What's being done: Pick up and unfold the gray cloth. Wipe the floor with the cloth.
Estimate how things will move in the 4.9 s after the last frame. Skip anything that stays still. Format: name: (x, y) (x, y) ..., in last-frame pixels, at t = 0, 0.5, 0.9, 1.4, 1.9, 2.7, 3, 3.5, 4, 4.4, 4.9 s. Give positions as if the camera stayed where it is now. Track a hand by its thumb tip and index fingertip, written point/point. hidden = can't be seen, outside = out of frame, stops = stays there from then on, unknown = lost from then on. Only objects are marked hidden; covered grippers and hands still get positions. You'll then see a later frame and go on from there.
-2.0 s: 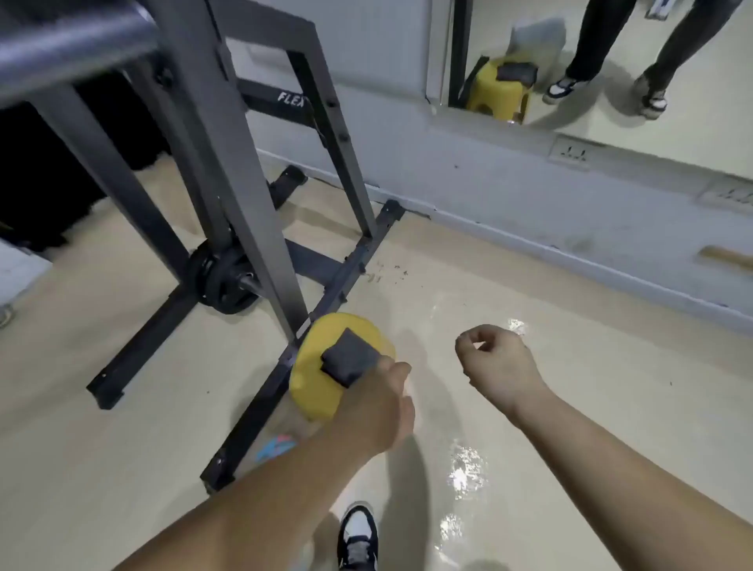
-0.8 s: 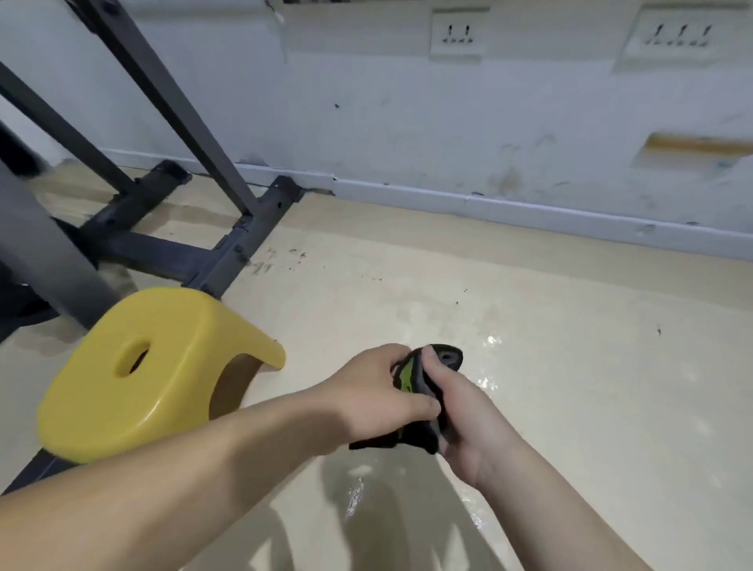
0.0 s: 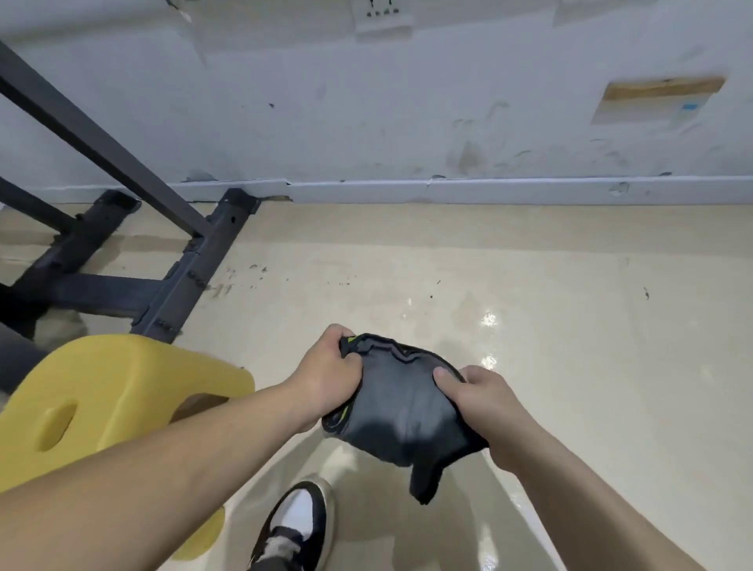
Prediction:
gray cloth with green lining: (402, 406) (377, 366) (384, 347) (351, 302) (332, 321) (377, 246) (396, 260) (370, 300) (367, 265) (365, 264) (459, 310)
left hand: (348, 355)/(359, 347) (371, 301)/(377, 291) (403, 348)/(391, 318) (367, 303)/(361, 280) (345, 320)/(339, 298) (392, 241)/(389, 226) (397, 265)/(408, 249) (376, 305)/(385, 283) (376, 266)/(381, 246) (381, 254)/(370, 240) (470, 322)/(483, 302)
right hand: (437, 371)/(450, 396) (404, 363)/(402, 369) (431, 338)/(439, 331) (399, 334)/(413, 308) (415, 307)/(427, 291) (405, 301)/(424, 257) (404, 302)/(423, 258) (404, 303)/(423, 259) (402, 300)/(423, 256) (464, 292)/(478, 269) (480, 320)/(500, 289)

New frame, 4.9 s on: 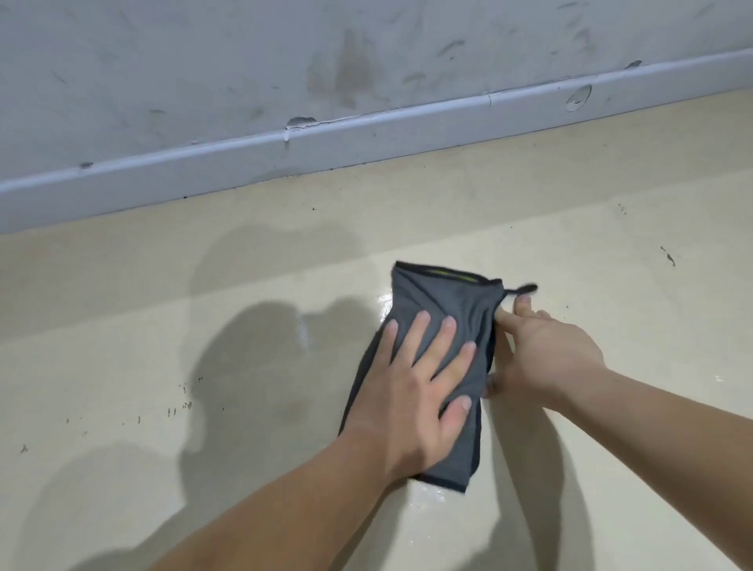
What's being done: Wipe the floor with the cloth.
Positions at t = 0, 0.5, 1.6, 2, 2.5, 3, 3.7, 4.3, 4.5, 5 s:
gray cloth with green lining: (426, 372) (328, 354) (214, 539) (357, 492) (461, 370) (548, 350) (537, 247) (590, 394) (572, 337) (571, 214)
left hand: (462, 401)/(464, 347) (367, 365)/(344, 313) (265, 538)/(227, 489) (414, 493)/(368, 429) (510, 375)/(467, 317) (597, 376)/(558, 325) (579, 251)/(547, 216) (647, 408)/(606, 350) (619, 345)/(584, 290) (615, 208)/(579, 179)
right hand: (476, 388)/(480, 309) (472, 388)/(487, 296) (363, 457)/(361, 426) (469, 470)/(454, 436) (583, 304)/(569, 286) (616, 320)/(569, 229) (615, 317)/(583, 216) (661, 321)/(652, 271) (694, 323)/(686, 259) (684, 307)/(656, 220)

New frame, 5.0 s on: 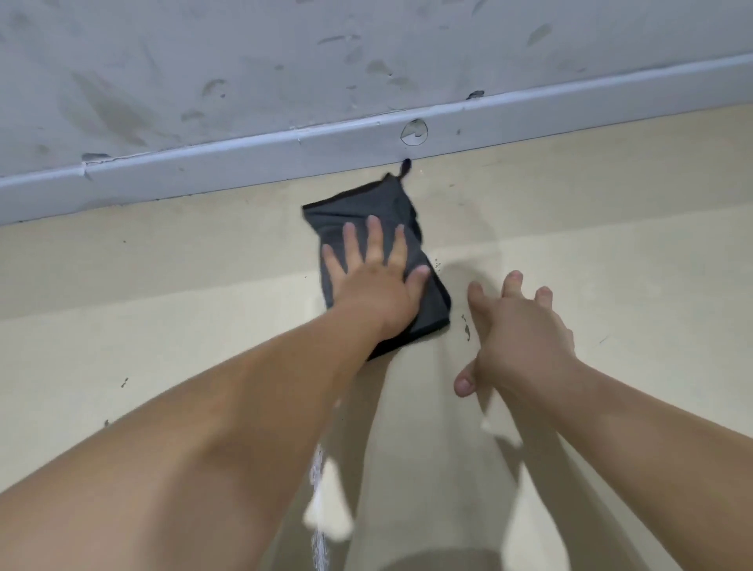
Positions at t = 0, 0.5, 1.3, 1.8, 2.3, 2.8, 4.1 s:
gray cloth with green lining: (379, 266) (348, 415) (466, 365) (498, 333) (565, 236) (549, 229) (665, 472)
left hand: (423, 265)/(399, 226) (393, 428)/(376, 365) (259, 469)/(272, 412) (427, 411)/(413, 293) (447, 393)/(437, 268) (448, 390)/(439, 267) (467, 371)/(522, 305)
right hand: (461, 392)/(471, 282) (459, 390)/(486, 296) (390, 384)/(448, 320) (438, 364)/(462, 287) (508, 249)/(537, 202) (503, 248)/(513, 202) (594, 498)/(612, 428)

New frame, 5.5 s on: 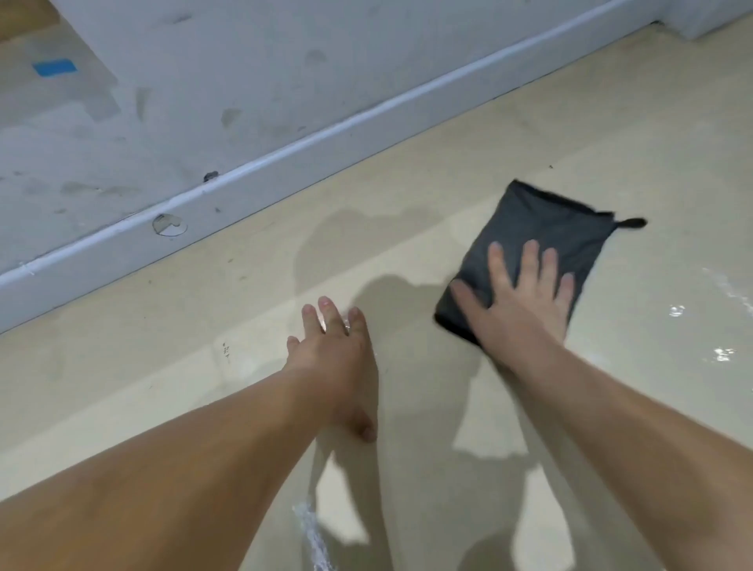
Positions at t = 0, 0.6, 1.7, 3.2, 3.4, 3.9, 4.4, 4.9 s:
gray cloth with green lining: (526, 271) (610, 399) (526, 320) (596, 273) (686, 261) (714, 314) (728, 250) (595, 184)
left hand: (373, 436)/(350, 304) (402, 450)/(413, 319) (423, 453)/(413, 315) (569, 356)/(542, 313) (621, 347)/(586, 300) (694, 331)/(628, 272) (622, 296)/(571, 233) (593, 303)/(534, 220)
right hand: (456, 284)/(494, 246) (537, 420)/(574, 359) (450, 362)/(489, 290) (571, 308)/(552, 258) (650, 295)/(643, 249) (701, 355)/(661, 295) (676, 283)/(678, 237) (563, 216)/(543, 176)

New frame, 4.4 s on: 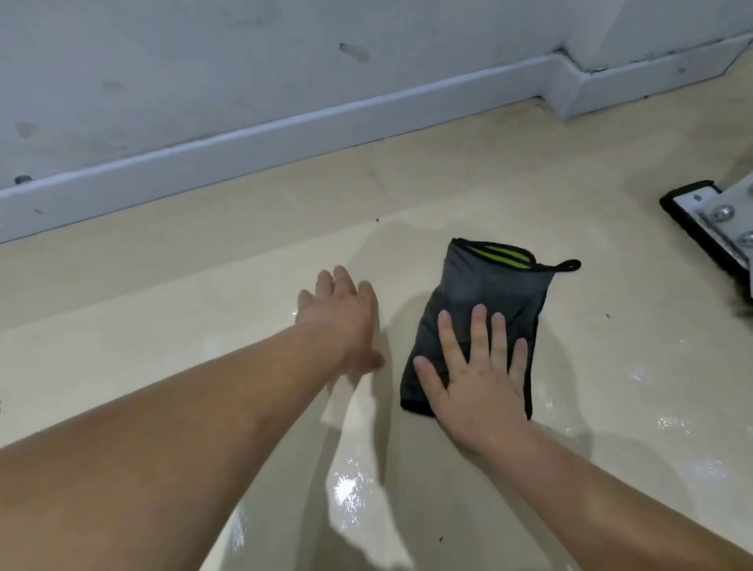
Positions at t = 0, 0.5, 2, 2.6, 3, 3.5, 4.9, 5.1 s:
gray cloth with green lining: (480, 331) (401, 243) (643, 330) (451, 409) (343, 531) outside outside outside
left hand: (379, 359)/(360, 288) (359, 361)/(340, 269) (507, 400)/(516, 328) (354, 439)/(358, 364) (262, 503)/(296, 427) outside/(332, 520) outside outside
right hand: (424, 356)/(449, 310) (358, 270)/(362, 228) (591, 334)/(617, 303) (383, 437)/(418, 386) outside/(315, 522) outside outside outside

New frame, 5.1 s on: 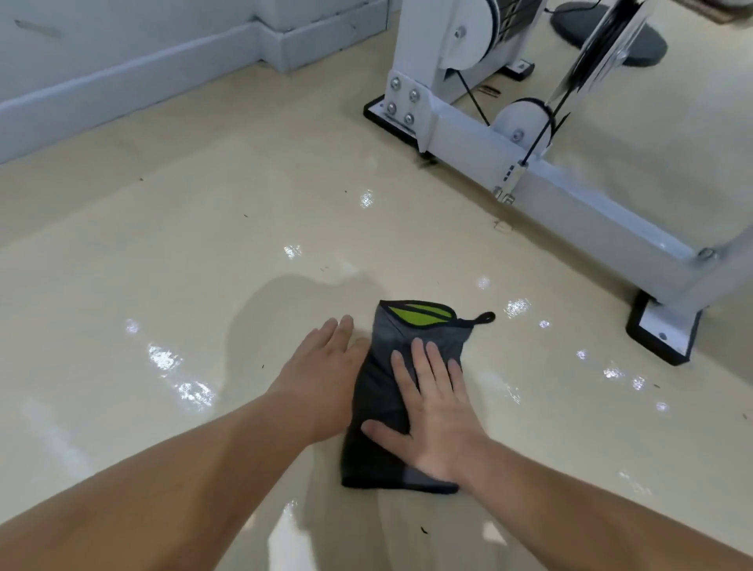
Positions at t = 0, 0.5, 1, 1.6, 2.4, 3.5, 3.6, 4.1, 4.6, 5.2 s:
gray cloth with green lining: (412, 396) (482, 386) (367, 426) (87, 439) (208, 470) outside outside outside outside hidden
left hand: (345, 387)/(365, 325) (349, 404)/(379, 344) (360, 408)/(361, 345) (146, 422)/(95, 385) (262, 493)/(222, 440) outside outside outside outside outside
right hand: (368, 419)/(399, 349) (432, 379)/(489, 349) (415, 394)/(419, 374) (296, 392)/(296, 370) (194, 394)/(204, 410) outside outside outside outside outside

